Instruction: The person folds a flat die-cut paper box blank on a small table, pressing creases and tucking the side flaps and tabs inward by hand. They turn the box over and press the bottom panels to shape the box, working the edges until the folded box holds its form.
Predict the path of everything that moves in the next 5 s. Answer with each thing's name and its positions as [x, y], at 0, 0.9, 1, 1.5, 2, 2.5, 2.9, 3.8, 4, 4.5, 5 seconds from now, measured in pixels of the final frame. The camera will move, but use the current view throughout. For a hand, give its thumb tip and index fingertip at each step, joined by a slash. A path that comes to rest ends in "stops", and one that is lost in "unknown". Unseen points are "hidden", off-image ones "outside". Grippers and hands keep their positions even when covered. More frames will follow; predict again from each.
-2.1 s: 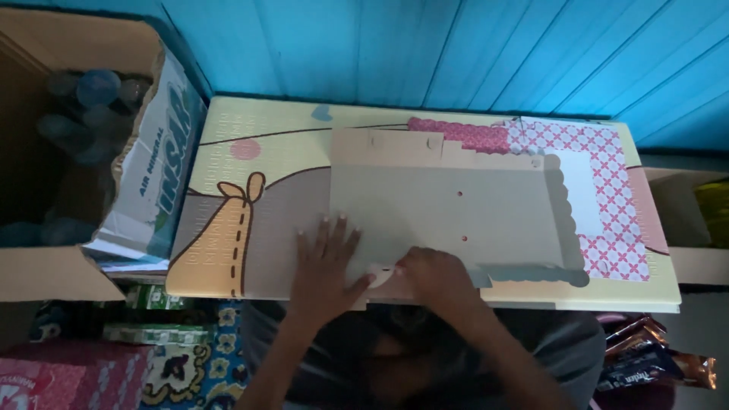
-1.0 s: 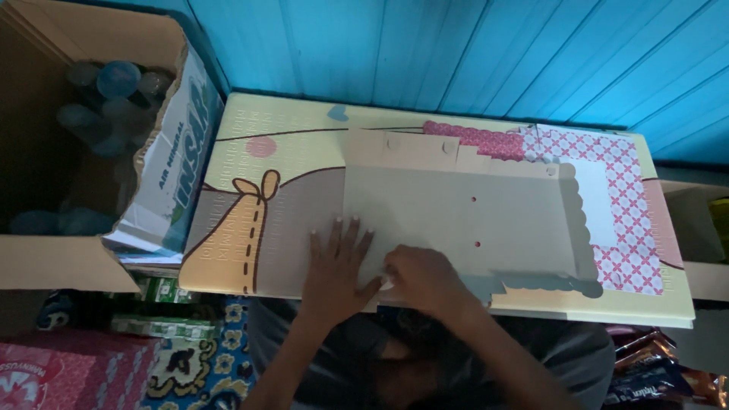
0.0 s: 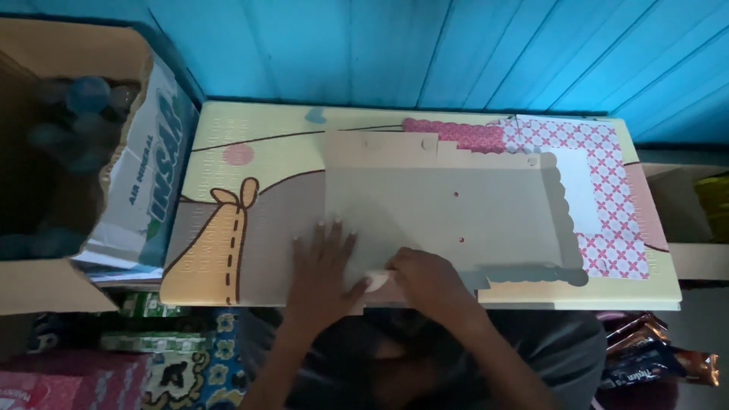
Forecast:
left hand: [368, 278]/[356, 234] [368, 282]/[351, 234] [368, 282]/[351, 234] [365, 282]/[351, 234] [363, 286]/[349, 239] [368, 276]/[363, 274] [375, 270]/[361, 268] [399, 268]/[365, 264] [399, 264]/[368, 265] [388, 272]/[363, 266] [381, 270]/[361, 272]
right hand: [395, 274]/[391, 271] [423, 273]/[417, 264] [424, 269]/[418, 262] [433, 280]/[431, 274] [445, 281]/[439, 263] [446, 285]/[448, 270] [447, 269]/[451, 269] [439, 272]/[451, 275] [429, 266]/[448, 266] [437, 270]/[447, 266] [445, 267]/[448, 266]

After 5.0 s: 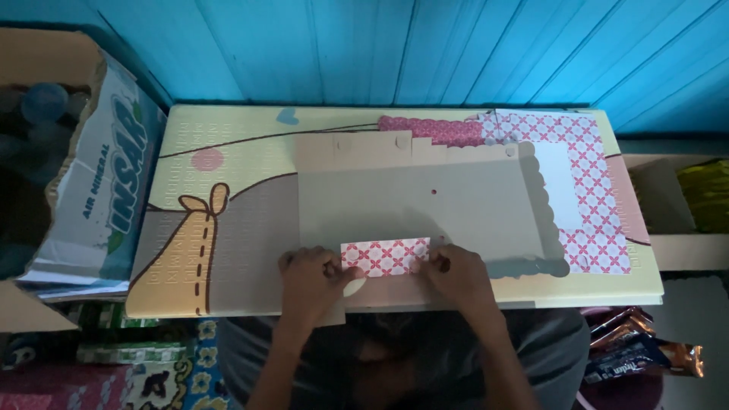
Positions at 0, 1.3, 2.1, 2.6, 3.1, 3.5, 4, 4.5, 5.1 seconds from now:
left hand: [361, 271]/[341, 273] [379, 269]/[345, 265] [375, 263]/[345, 266] [380, 276]/[346, 267] [375, 278]/[344, 265] [343, 312]/[321, 280] [345, 315]/[322, 281] [353, 325]/[326, 281] [336, 321]/[325, 285]
right hand: [427, 265]/[431, 264] [413, 266]/[428, 267] [418, 261]/[431, 264] [412, 269]/[431, 266] [412, 271]/[432, 258] [410, 281]/[406, 264] [406, 260]/[402, 251] [388, 295]/[384, 271] [392, 305]/[376, 282]

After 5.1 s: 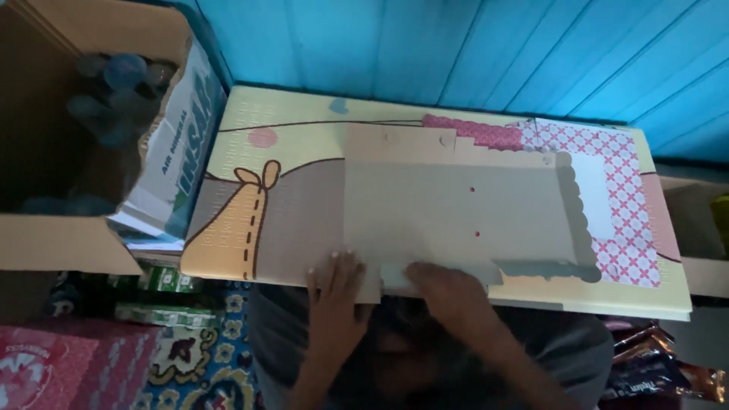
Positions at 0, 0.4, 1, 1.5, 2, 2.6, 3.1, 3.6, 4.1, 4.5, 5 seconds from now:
left hand: [369, 303]/[362, 267] [369, 300]/[361, 266] [370, 298]/[362, 265] [361, 296]/[360, 266] [345, 285]/[359, 265] [347, 283]/[355, 247] [350, 273]/[349, 244] [445, 340]/[413, 287] unknown
right hand: [425, 292]/[411, 269] [417, 266]/[416, 256] [414, 299]/[405, 277] [415, 294]/[404, 269] [428, 302]/[409, 274] [406, 311]/[409, 276] [377, 284]/[375, 264] [365, 284]/[375, 273] [366, 288]/[369, 263] [364, 268]/[381, 268] [360, 285]/[358, 269]

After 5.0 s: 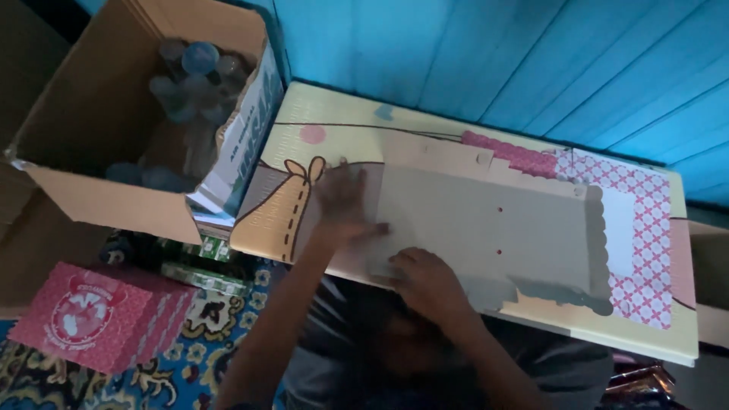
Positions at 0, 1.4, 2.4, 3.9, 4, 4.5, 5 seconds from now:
right hand: [386, 278]/[386, 263] [384, 250]/[394, 258] [391, 255]/[408, 259] [391, 253]/[404, 263] [392, 250]/[404, 263] [387, 253]/[401, 262] [382, 247]/[394, 258]

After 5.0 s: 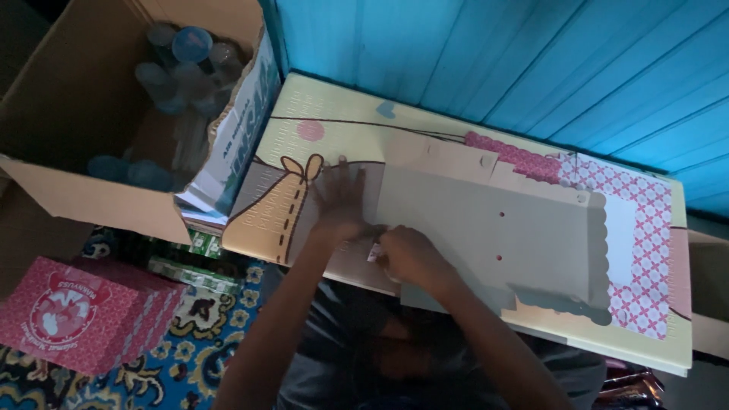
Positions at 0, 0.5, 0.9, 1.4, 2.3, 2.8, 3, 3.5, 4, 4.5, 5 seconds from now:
die-cut paper box blank with pink pattern and grey inside: [489, 233] [489, 233] [488, 233] [491, 234] [493, 236] [501, 234] [499, 230] [494, 232] [499, 236] [503, 234] [508, 243]
left hand: [383, 229]/[360, 170] [382, 227]/[361, 169] [379, 228]/[361, 170] [386, 230]/[359, 171] [390, 244]/[374, 204] [419, 325]/[424, 271] [406, 308]/[415, 276] [405, 286]/[408, 269] [407, 310]/[414, 285] [407, 318]/[409, 288] [392, 251]/[380, 236]
right hand: [380, 251]/[392, 262] [382, 254]/[388, 267] [379, 254]/[384, 263] [386, 273]/[388, 245] [422, 281]/[443, 242] [496, 327]/[509, 293] [520, 313]/[527, 295] [518, 302]/[515, 297] [525, 321]/[525, 302] [553, 299]/[543, 281] [495, 250]/[505, 212]

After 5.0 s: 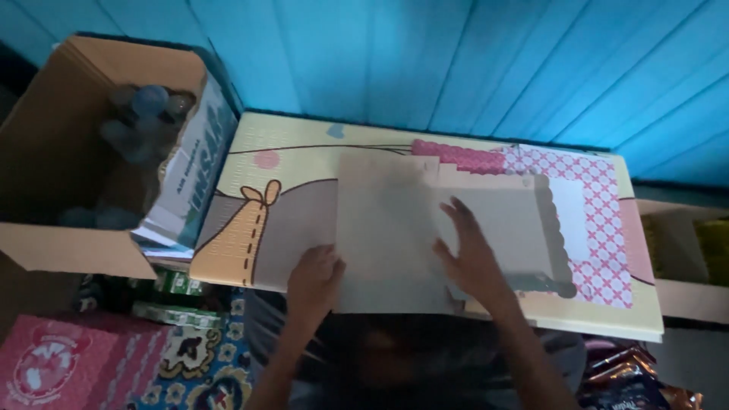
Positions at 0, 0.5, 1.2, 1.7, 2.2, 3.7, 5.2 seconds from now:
left hand: [344, 254]/[336, 243] [349, 242]/[331, 229] [354, 203]/[336, 192] [354, 184]/[336, 188] [352, 178]/[328, 174] [360, 198]/[343, 184] [355, 242]/[339, 223]
right hand: [438, 239]/[442, 202] [372, 209]/[382, 179] [374, 199]/[384, 169] [373, 195]/[381, 166] [373, 193]/[379, 168] [374, 202]/[378, 176] [371, 220]/[379, 193]

